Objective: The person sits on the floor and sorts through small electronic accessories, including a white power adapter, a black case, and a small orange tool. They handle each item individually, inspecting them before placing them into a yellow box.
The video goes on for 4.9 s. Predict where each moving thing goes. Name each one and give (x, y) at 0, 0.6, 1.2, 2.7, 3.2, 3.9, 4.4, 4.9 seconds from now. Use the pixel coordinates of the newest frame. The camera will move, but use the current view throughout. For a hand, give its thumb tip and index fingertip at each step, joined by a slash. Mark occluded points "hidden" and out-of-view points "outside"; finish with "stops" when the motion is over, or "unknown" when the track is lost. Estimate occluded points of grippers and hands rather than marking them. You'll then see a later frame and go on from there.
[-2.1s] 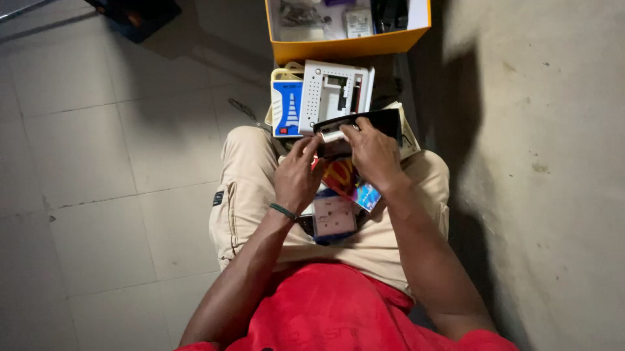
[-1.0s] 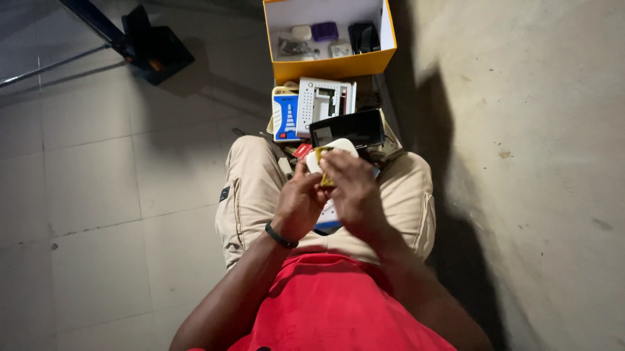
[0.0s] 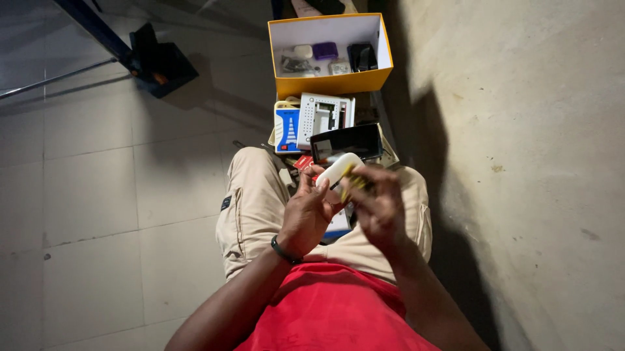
white pocket Wi-Fi device: (338, 174) (349, 178) (347, 186) (340, 192) (346, 188) (332, 191) (344, 174) (338, 173)
yellow and dark patterned cloth: (353, 181) (341, 190) (363, 162) (349, 184) (363, 178) (328, 183) (339, 179) (342, 176)
left hand: (322, 180)/(322, 173) (345, 205)/(345, 167) (345, 203)/(345, 171) (348, 194)/(341, 183) (344, 199)/(330, 196) (339, 203)/(342, 184) (335, 192)/(340, 172) (328, 191)/(333, 169)
right hand: (354, 197)/(343, 183) (358, 196)/(346, 183) (366, 178)/(363, 164) (355, 191)/(352, 179) (363, 189)/(361, 173) (342, 200)/(330, 179) (346, 194)/(342, 177) (353, 194)/(341, 177)

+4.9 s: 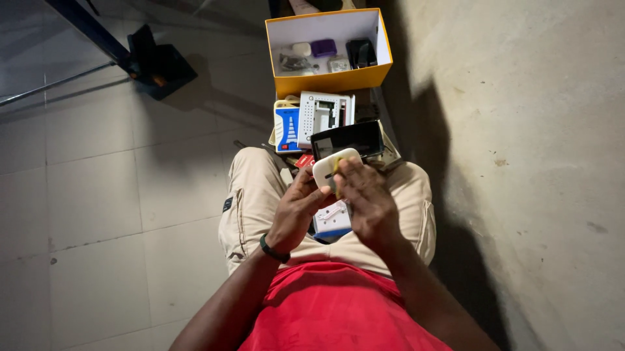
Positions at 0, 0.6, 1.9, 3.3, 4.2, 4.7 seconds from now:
white pocket Wi-Fi device: (335, 170) (340, 183) (342, 186) (335, 172) (337, 176) (340, 179)
yellow and dark patterned cloth: (340, 173) (353, 178) (357, 182) (350, 192) (341, 180) (354, 183)
left hand: (326, 188)/(330, 166) (338, 193)/(332, 183) (343, 193)/(340, 180) (316, 173)/(329, 151) (324, 177)/(330, 151) (327, 177)/(333, 151)
right hand: (351, 190)/(338, 174) (363, 181)/(353, 166) (357, 187)/(356, 170) (349, 199)/(351, 184) (354, 193)/(345, 176) (355, 192)/(353, 181)

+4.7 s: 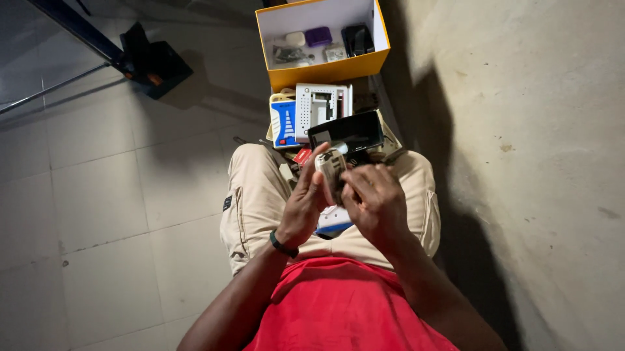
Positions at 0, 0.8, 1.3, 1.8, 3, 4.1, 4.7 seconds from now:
white pocket Wi-Fi device: (332, 175) (333, 183) (331, 174) (328, 176) (328, 179) (336, 211) (330, 208)
yellow and dark patterned cloth: (346, 178) (340, 167) (338, 196) (337, 204) (351, 197) (332, 189) (326, 192)
left hand: (319, 173)/(324, 146) (321, 174)/(329, 152) (315, 176)/(319, 149) (311, 178)/(314, 150) (305, 174)/(320, 148) (316, 183)/(346, 167) (304, 178)/(351, 173)
right hand: (348, 188)/(344, 177) (342, 179)/(344, 166) (341, 199)/(340, 191) (343, 201)/(339, 193) (354, 191)/(356, 181) (344, 198)/(336, 188) (343, 204)/(332, 199)

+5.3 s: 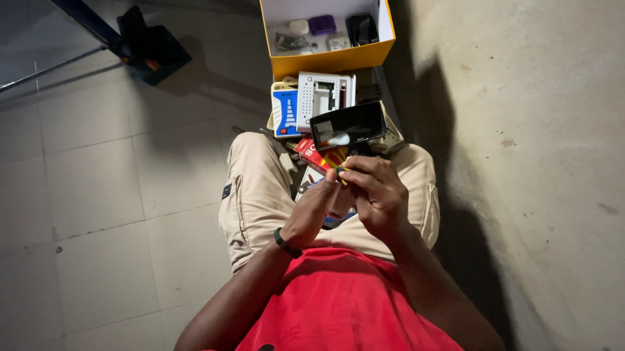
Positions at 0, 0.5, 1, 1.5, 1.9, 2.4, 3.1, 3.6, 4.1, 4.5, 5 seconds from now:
white pocket Wi-Fi device: (341, 198) (347, 177) (342, 171) (339, 169) (348, 186) (345, 171) (334, 165) (329, 159) (334, 161) (343, 167) (328, 167)
yellow and dark patterned cloth: (342, 173) (352, 161) (351, 158) (351, 156) (350, 165) (358, 154) (346, 171) (337, 181) (343, 179) (352, 176) (352, 181)
left hand: (330, 173)/(352, 184) (352, 190)/(349, 155) (343, 179)/(334, 151) (336, 181)/(332, 165) (346, 189)/(353, 177) (337, 180)/(345, 156) (328, 172)/(330, 141) (320, 166)/(320, 133) (328, 173)/(328, 137) (338, 183)/(338, 141) (336, 179)/(326, 141)
right hand: (355, 183)/(346, 172) (358, 172)/(359, 157) (359, 168)/(359, 152) (359, 169)/(357, 150) (357, 176)/(354, 158) (362, 165)/(364, 145) (351, 181)/(338, 165) (352, 184)/(341, 175) (354, 186)/(347, 171) (355, 185)/(359, 166) (359, 185)/(356, 177)

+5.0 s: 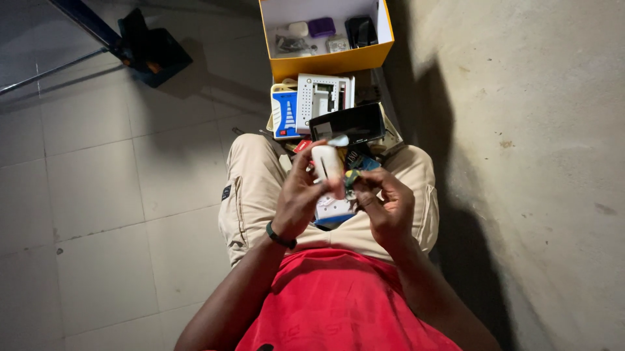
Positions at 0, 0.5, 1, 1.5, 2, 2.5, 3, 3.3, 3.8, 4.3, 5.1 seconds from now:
white pocket Wi-Fi device: (328, 170) (335, 170) (336, 176) (329, 171) (329, 172) (322, 164) (326, 153) (329, 126) (333, 44) (335, 7) (341, 55)
yellow and dark patterned cloth: (353, 183) (343, 172) (341, 166) (339, 182) (369, 170) (352, 189) (358, 179) (361, 150) (364, 72) (359, 24) hidden
left hand: (337, 181)/(326, 143) (326, 174)/(328, 146) (335, 191)/(332, 145) (332, 192)/(319, 147) (328, 193)/(311, 149) (330, 188)/(303, 150) (330, 177)/(314, 138) (330, 153)/(311, 117) (325, 83)/(319, 44) (331, 45)/(322, 13) (333, 83)/(327, 58)
right hand: (359, 187)/(356, 179) (355, 183)/(347, 165) (349, 178)/(345, 160) (347, 190)/(345, 179) (381, 169)/(373, 160) (350, 179)/(349, 152) (336, 180)/(345, 142) (341, 153)/(346, 120) (346, 75)/(350, 49) (348, 22)/(348, 10) (350, 61)/(352, 57)

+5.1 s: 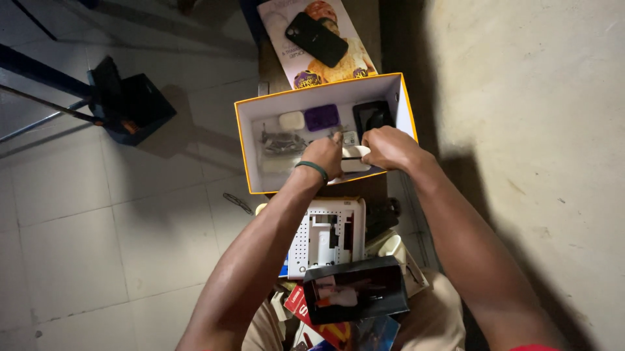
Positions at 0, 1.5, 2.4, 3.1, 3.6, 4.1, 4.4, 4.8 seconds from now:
yellow and dark patterned cloth: hidden outside outside outside outside outside outside (410, 323)
left hand: (343, 176)/(335, 141) outside/(331, 316) outside outside outside outside outside (314, 333)/(300, 309)
right hand: (366, 162)/(368, 151) outside/(331, 346) outside outside outside outside outside (413, 327)/(419, 318)

